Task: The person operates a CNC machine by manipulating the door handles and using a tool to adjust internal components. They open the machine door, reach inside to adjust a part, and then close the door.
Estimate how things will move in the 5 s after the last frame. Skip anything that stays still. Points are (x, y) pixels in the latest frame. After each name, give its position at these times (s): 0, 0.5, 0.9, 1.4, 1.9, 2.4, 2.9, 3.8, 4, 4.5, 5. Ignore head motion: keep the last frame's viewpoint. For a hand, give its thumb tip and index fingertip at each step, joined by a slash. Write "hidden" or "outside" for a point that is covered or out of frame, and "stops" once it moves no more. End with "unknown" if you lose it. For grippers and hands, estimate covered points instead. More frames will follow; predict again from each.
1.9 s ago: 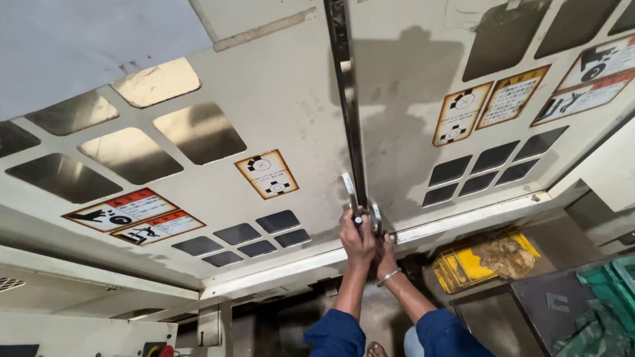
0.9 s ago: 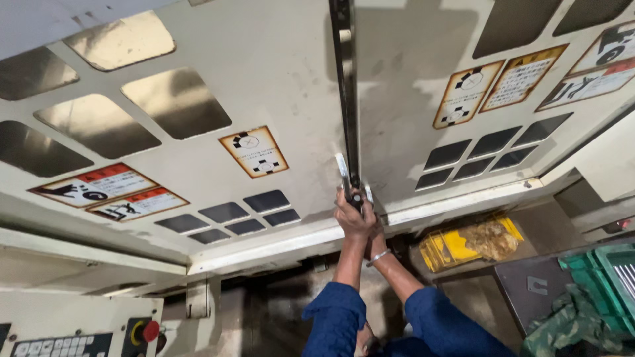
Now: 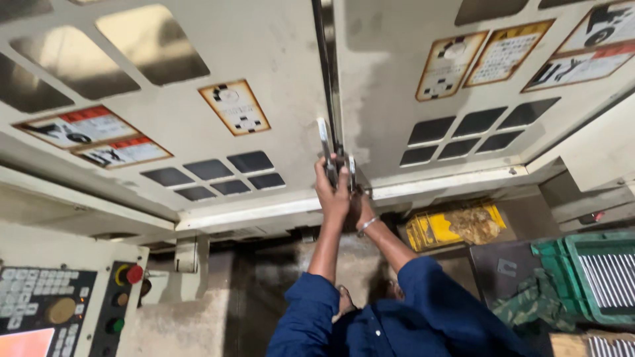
short steel rod: (332, 174) (325, 164) (324, 141) (327, 153) (323, 150) (325, 160) (332, 166) (337, 164) (336, 166) (334, 168) (328, 175)
shiny steel rod: hidden (349, 202) (377, 217) (362, 179) (358, 179) (358, 179) (358, 181) (361, 182) (362, 185) (360, 185) (357, 196)
left hand: (344, 168)/(331, 156) (333, 146)/(325, 134) (330, 128)/(321, 127) (331, 129)/(330, 127) (332, 131)/(330, 129) (336, 148)/(325, 130) (342, 155)/(333, 155) (346, 162)/(333, 151) (346, 163)/(334, 151) (344, 163)/(336, 155) (337, 167)/(332, 164)
right hand: (330, 207)/(331, 193) (341, 200)/(338, 179) (377, 192)/(370, 181) (351, 173)/(355, 175) (348, 177)/(349, 176) (347, 176)/(348, 180) (348, 183)/(350, 177) (353, 186)/(355, 178) (353, 188)/(355, 182) (352, 186)/(354, 180) (347, 187)/(346, 182)

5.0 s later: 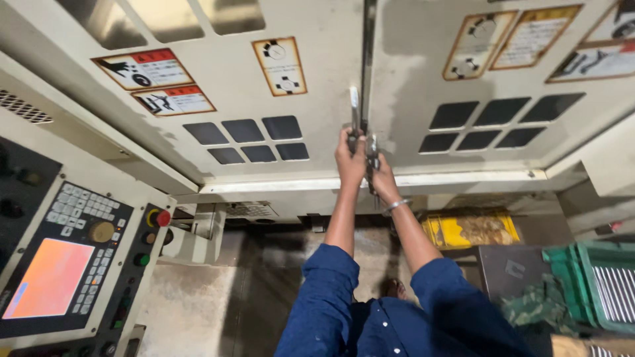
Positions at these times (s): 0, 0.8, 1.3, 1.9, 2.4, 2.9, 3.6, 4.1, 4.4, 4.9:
shiny steel rod: (375, 171) (376, 181) stops
right hand: (367, 161)/(366, 156) (368, 169)/(370, 168) (370, 169)/(372, 165) (366, 184)/(370, 171) stops

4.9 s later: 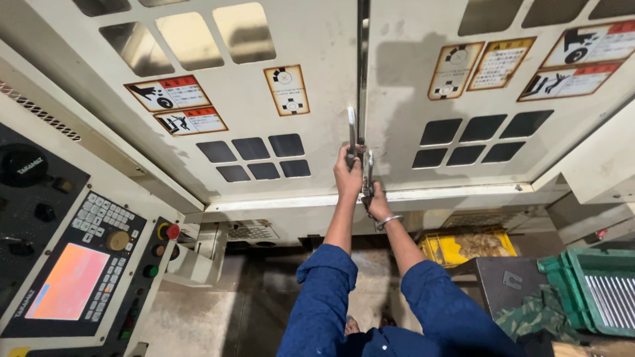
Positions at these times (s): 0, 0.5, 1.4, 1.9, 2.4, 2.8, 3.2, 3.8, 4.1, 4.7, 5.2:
short steel rod: (350, 159) (350, 160) (349, 159) (351, 284) (364, 298) (364, 294) (361, 291) (363, 285) (369, 274) (381, 267) (359, 248)
shiny steel rod: (368, 198) (368, 198) (377, 208) (388, 276) (373, 274) (378, 268) (374, 271) (378, 263) (391, 246) (404, 244) (395, 230)
left hand: (357, 160)/(358, 147) (357, 161)/(358, 147) (363, 155)/(358, 143) (344, 265)/(347, 265) (365, 283)/(368, 279) (359, 278)/(360, 275) (358, 275)/(360, 273) (359, 267)/(363, 271) (364, 254)/(366, 256) (374, 244)/(376, 246) (353, 230)/(356, 230)
right hand: (363, 198)/(367, 184) (364, 197)/(368, 187) (365, 199)/(371, 186) (381, 261)/(379, 248) (370, 259)/(371, 250) (374, 255)/(375, 243) (374, 256)/(374, 245) (377, 248)/(377, 238) (389, 231)/(389, 222) (412, 230)/(406, 226) (391, 220)/(383, 220)

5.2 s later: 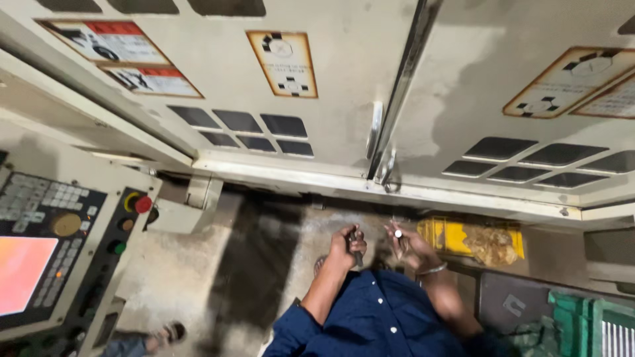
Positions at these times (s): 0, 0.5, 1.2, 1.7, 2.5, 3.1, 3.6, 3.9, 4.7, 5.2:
short steel rod: (355, 250) (347, 240) (342, 161) (355, 163) (355, 166) (353, 168) (350, 157) (347, 163) stops
shiny steel rod: (399, 238) (382, 233) (386, 199) (358, 204) (369, 196) (364, 194) (358, 185) stops
left hand: (352, 228)/(355, 229) (345, 216)/(350, 218) (362, 152)/(349, 132) (373, 160)/(371, 151) (374, 165)/(367, 153) (369, 167)/(367, 155) (367, 157)/(363, 139) (364, 163)/(359, 144) (361, 160)/(360, 140) (351, 159)/(362, 148)
right hand: (397, 226)/(388, 223) (391, 227)/(387, 225) (377, 193)/(407, 164) (359, 197)/(364, 173) (352, 192)/(363, 166) (352, 188)/(362, 167) (353, 187)/(361, 160) (351, 188)/(358, 167) (344, 183)/(363, 160) (347, 186)/(356, 164)

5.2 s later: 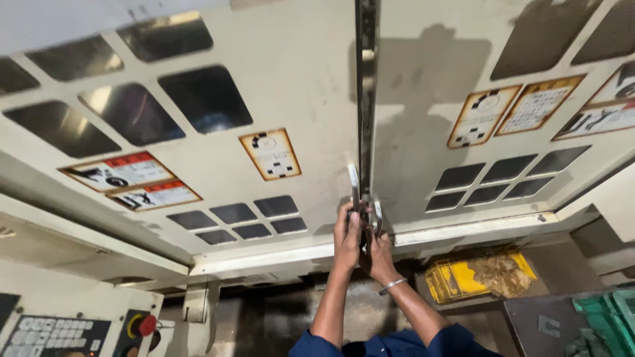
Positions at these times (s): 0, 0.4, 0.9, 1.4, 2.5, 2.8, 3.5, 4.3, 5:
short steel rod: (349, 220) (348, 222) (346, 224) (341, 229) (375, 318) (373, 316) (329, 247) (341, 240) (342, 234)
shiny steel rod: (368, 245) (366, 250) (365, 255) (368, 273) (395, 303) (400, 294) (396, 288) (369, 266) (374, 254)
left hand: (355, 213)/(362, 203) (354, 213)/(362, 206) (354, 214)/(361, 209) (344, 216)/(353, 207) (370, 295)/(370, 292) (364, 292)/(363, 290) (336, 235)/(330, 224) (345, 228)/(350, 224) (343, 219)/(347, 214)
right hand: (358, 245)/(361, 222) (357, 249)/(358, 222) (361, 255)/(358, 228) (373, 268)/(364, 235) (389, 300)/(399, 267) (396, 289)/(406, 258) (390, 289)/(399, 251) (361, 263)/(359, 239) (354, 263)/(355, 257)

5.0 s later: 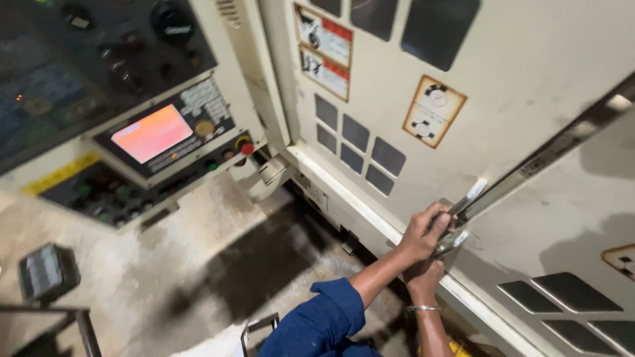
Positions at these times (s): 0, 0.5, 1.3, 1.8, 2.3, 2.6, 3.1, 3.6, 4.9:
short steel rod: (433, 223) (426, 225) (438, 226) (437, 229) (441, 233) (441, 231) (444, 233) (444, 234) (451, 234)
shiny steel rod: (427, 261) (415, 260) (415, 246) (416, 248) (420, 249) (420, 249) (425, 250) (427, 250) (432, 253)
left hand: (449, 214)/(451, 214) (444, 218)/(446, 220) (442, 210)/(455, 209) (443, 211)/(454, 210) (448, 211)/(457, 210) (445, 212)/(455, 211) (452, 214)/(461, 214) (451, 216)/(459, 215) (464, 225)/(472, 225)
right hand: (404, 251)/(410, 248) (399, 250)/(416, 236) (410, 241)/(429, 227) (412, 242)/(429, 226) (413, 242)/(431, 226) (412, 242)/(431, 227) (418, 241)/(433, 228) (422, 240)/(441, 227) (423, 241)/(440, 230)

